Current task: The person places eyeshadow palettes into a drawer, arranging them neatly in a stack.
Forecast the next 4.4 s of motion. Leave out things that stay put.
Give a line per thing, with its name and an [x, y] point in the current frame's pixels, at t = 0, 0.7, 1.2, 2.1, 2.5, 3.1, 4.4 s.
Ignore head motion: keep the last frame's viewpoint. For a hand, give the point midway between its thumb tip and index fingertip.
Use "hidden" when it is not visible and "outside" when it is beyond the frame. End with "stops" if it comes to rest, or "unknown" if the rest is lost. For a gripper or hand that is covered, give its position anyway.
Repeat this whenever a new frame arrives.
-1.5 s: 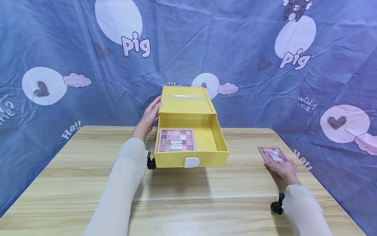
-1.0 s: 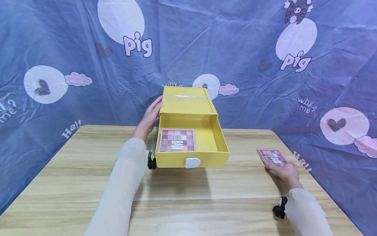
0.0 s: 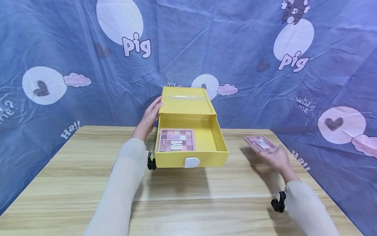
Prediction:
pink eyeshadow palette: [260, 144] [254, 130] [252, 119] [240, 106] [226, 106] [201, 112] [179, 135]
right hand: [272, 153] [269, 136] [268, 124] [259, 107] [243, 107] [220, 112] [196, 132]

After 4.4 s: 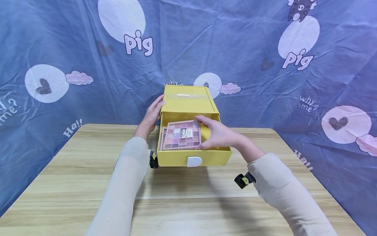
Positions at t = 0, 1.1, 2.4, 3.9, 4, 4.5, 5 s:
right hand: [199, 132] [195, 137] [196, 162] [191, 170] [191, 169] [192, 166] [191, 156]

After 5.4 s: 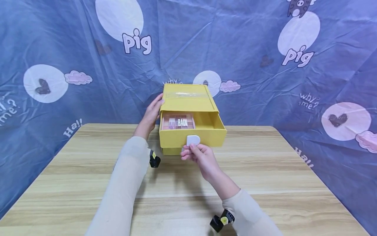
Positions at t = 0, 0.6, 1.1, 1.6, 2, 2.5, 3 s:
pink eyeshadow palette: [178, 123] [178, 117] [177, 113] hidden hidden hidden hidden
yellow drawer with white pull tab: [192, 130] [191, 126] [190, 122] stops
right hand: [189, 148] [188, 138] [188, 131] [187, 127] [187, 126] [186, 128] [184, 130]

